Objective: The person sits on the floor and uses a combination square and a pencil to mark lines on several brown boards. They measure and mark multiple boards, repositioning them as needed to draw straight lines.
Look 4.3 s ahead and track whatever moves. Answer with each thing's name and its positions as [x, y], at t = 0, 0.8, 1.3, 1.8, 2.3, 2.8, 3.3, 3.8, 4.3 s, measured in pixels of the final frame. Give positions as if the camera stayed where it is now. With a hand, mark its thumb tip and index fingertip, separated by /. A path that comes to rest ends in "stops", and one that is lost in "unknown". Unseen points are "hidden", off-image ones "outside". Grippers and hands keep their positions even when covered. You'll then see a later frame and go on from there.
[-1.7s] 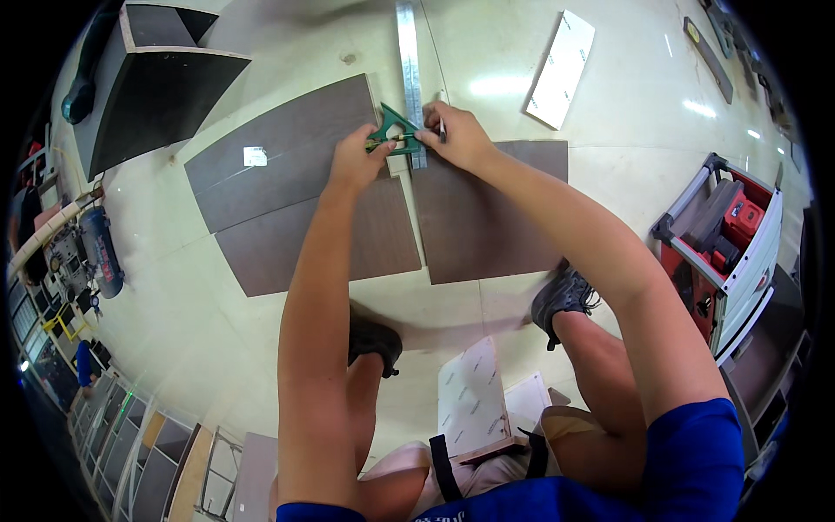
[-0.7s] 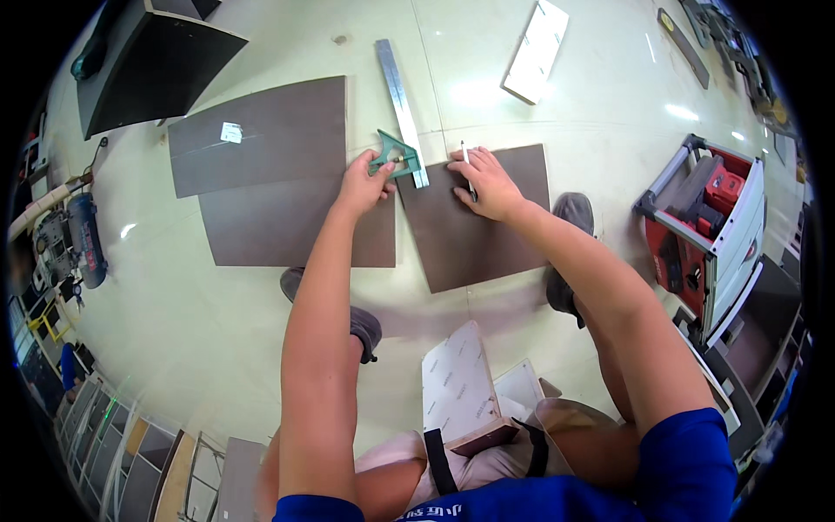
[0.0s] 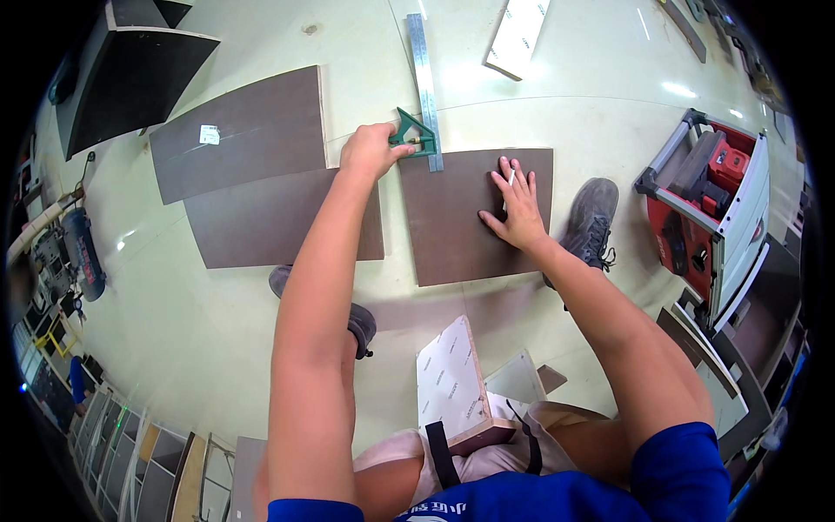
combination square with green head: [429, 115] [391, 122] [400, 114] [402, 112] [403, 104] [402, 103] [403, 106] stops
white marking pen: [510, 184] [477, 177] [494, 152] [500, 149] [499, 147] [498, 147] [497, 147] [499, 146] [476, 159]
squarish brown board: [478, 215] [476, 213] [498, 189] [498, 187] [506, 183] stops
left hand: [413, 151]/[390, 137] [371, 159]/[351, 148] [385, 152]/[363, 146] [392, 149]/[369, 149] [393, 139]/[370, 122] [403, 140]/[372, 129] [411, 147]/[375, 132] [408, 150]/[373, 135] [408, 155]/[373, 135]
right hand: [485, 213]/[492, 173] [451, 210]/[460, 166] [475, 189]/[475, 144] [475, 182]/[481, 140] [473, 179]/[481, 139] unknown

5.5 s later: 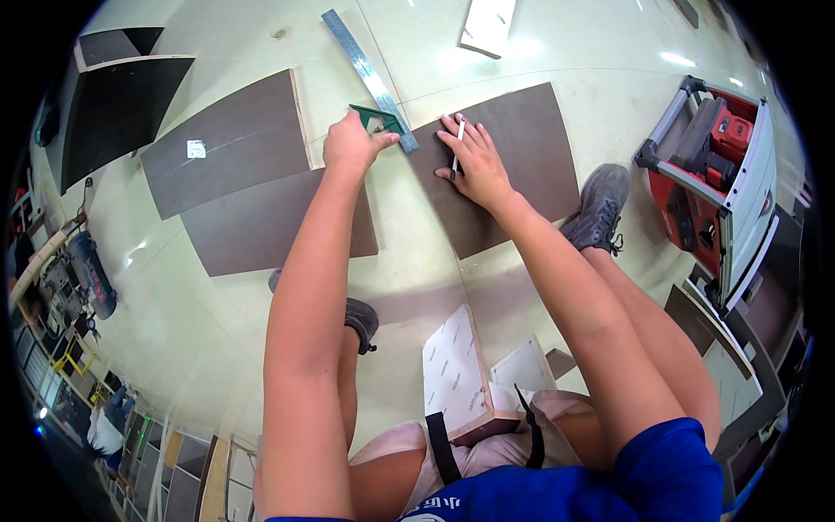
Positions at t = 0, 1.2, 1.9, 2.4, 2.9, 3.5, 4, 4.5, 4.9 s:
white marking pen: [458, 149] [452, 170] [434, 170] [437, 170] [428, 174] [428, 174] [437, 171] [430, 173] [440, 169]
right hand: [443, 170]/[441, 134] [434, 158]/[434, 146] [423, 168]/[432, 162] [426, 167]/[425, 152] [419, 172]/[427, 166] [418, 173]/[427, 168] [424, 167]/[434, 164] [418, 171]/[428, 167] [426, 167]/[428, 155]

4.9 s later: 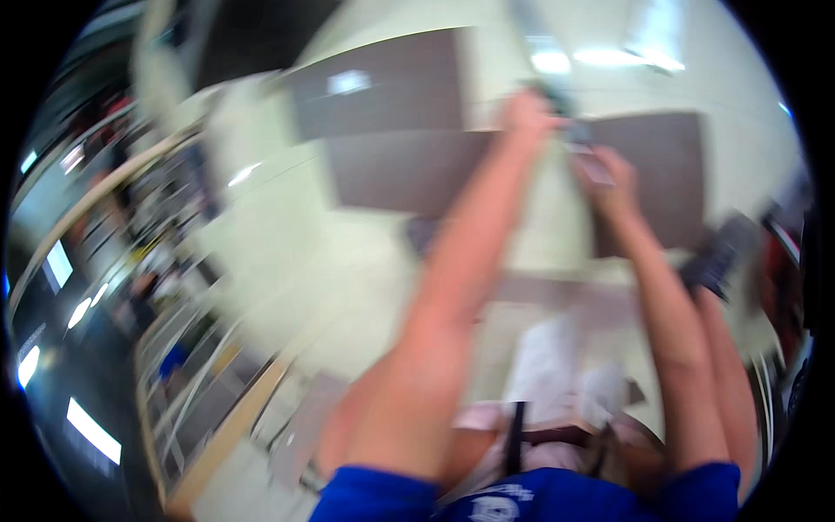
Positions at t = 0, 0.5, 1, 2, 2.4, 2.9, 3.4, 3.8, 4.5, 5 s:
combination square with green head: [556, 81] [560, 75] [570, 75] [551, 83] [551, 85] [552, 85] [552, 87] [518, 61] [524, 45] [525, 56]
white marking pen: [591, 166] [599, 164] [612, 163] [593, 163] [586, 165] [581, 163] [597, 165] [607, 158] [622, 149] [746, 222]
left hand: [561, 127]/[533, 99] [569, 128]/[533, 103] [573, 127]/[538, 102] [556, 125]/[523, 101] [551, 123]/[523, 103] [555, 126]/[522, 102] [553, 124]/[523, 104] [536, 99]/[497, 91] [510, 83]/[489, 57] [529, 89]/[494, 74]
right hand: [579, 160]/[582, 149] [587, 153]/[587, 152] [599, 149]/[601, 152] [583, 149]/[589, 153] [574, 154]/[581, 156] [571, 153]/[577, 155] [586, 148]/[590, 154] [599, 139]/[597, 146] [616, 129]/[609, 134] [735, 203]/[726, 203]

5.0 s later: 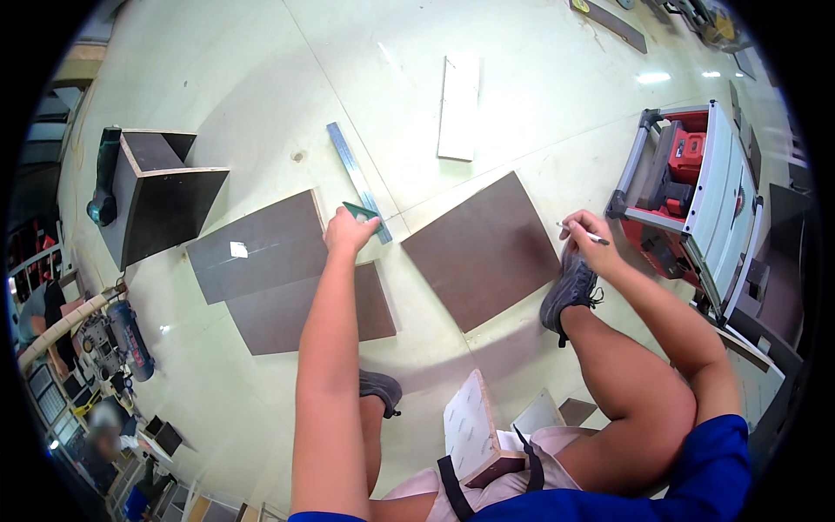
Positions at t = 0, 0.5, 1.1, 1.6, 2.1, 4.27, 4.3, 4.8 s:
combination square with green head: [365, 194] [389, 319] [461, 328] [454, 329] [443, 331] [434, 274] [434, 274] [428, 296]
white marking pen: [583, 232] [517, 263] [484, 293] [457, 294] [479, 280] [433, 245] [432, 244] [425, 237]
squarish brown board: [481, 251] [481, 251] [481, 251] [481, 251] [467, 238] [454, 202] stops
left hand: [374, 222]/[346, 218] [403, 324]/[407, 331] [490, 345]/[486, 341] [457, 343]/[459, 349] [447, 335]/[455, 347] [427, 266]/[424, 273] [427, 265]/[423, 272] [422, 268]/[415, 275]
right hand: [565, 226]/[559, 230] [500, 274]/[493, 271] [478, 311]/[470, 299] [461, 317]/[441, 292] [494, 285]/[465, 280] [442, 265]/[443, 259] [441, 265]/[442, 258] [434, 263]/[434, 258]

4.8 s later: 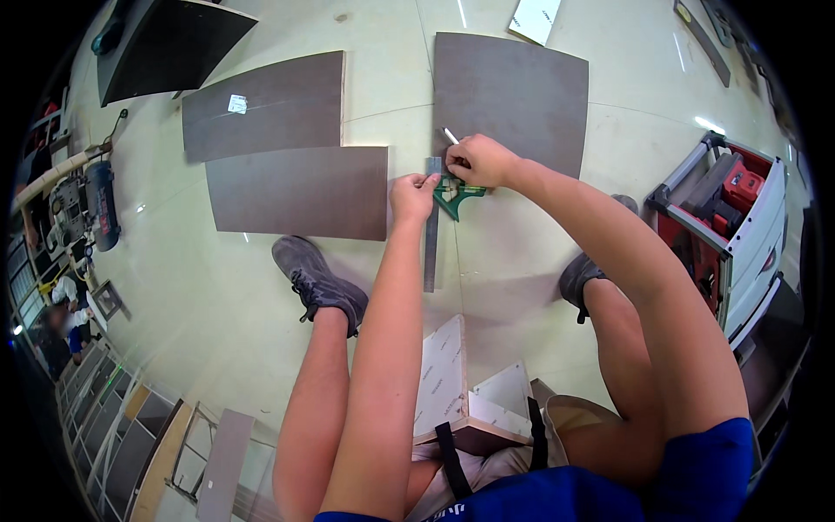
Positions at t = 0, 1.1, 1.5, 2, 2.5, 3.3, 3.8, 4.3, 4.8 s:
combination square with green head: [433, 209] [434, 209] [433, 210] [432, 211] [432, 210] [429, 211] [455, 184] stops
right hand: [455, 171]/[456, 167] [447, 154]/[447, 149] [446, 152]/[446, 150] [444, 154]/[446, 152] [446, 152]/[449, 152] [445, 152]/[447, 150] [459, 145]/[464, 146] stops

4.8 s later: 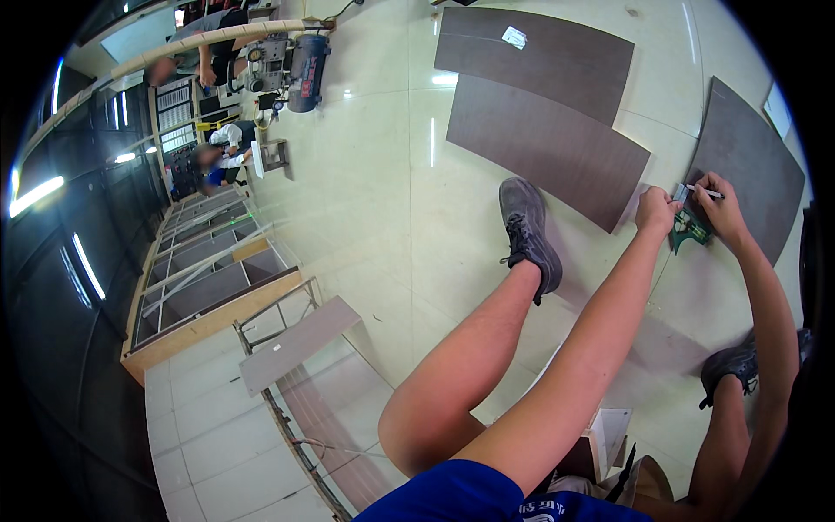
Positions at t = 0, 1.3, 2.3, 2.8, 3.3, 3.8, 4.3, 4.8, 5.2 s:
combination square with green head: [678, 222] [681, 223] [679, 223] [679, 222] [680, 223] [679, 222] [675, 222] [659, 232] [655, 231]

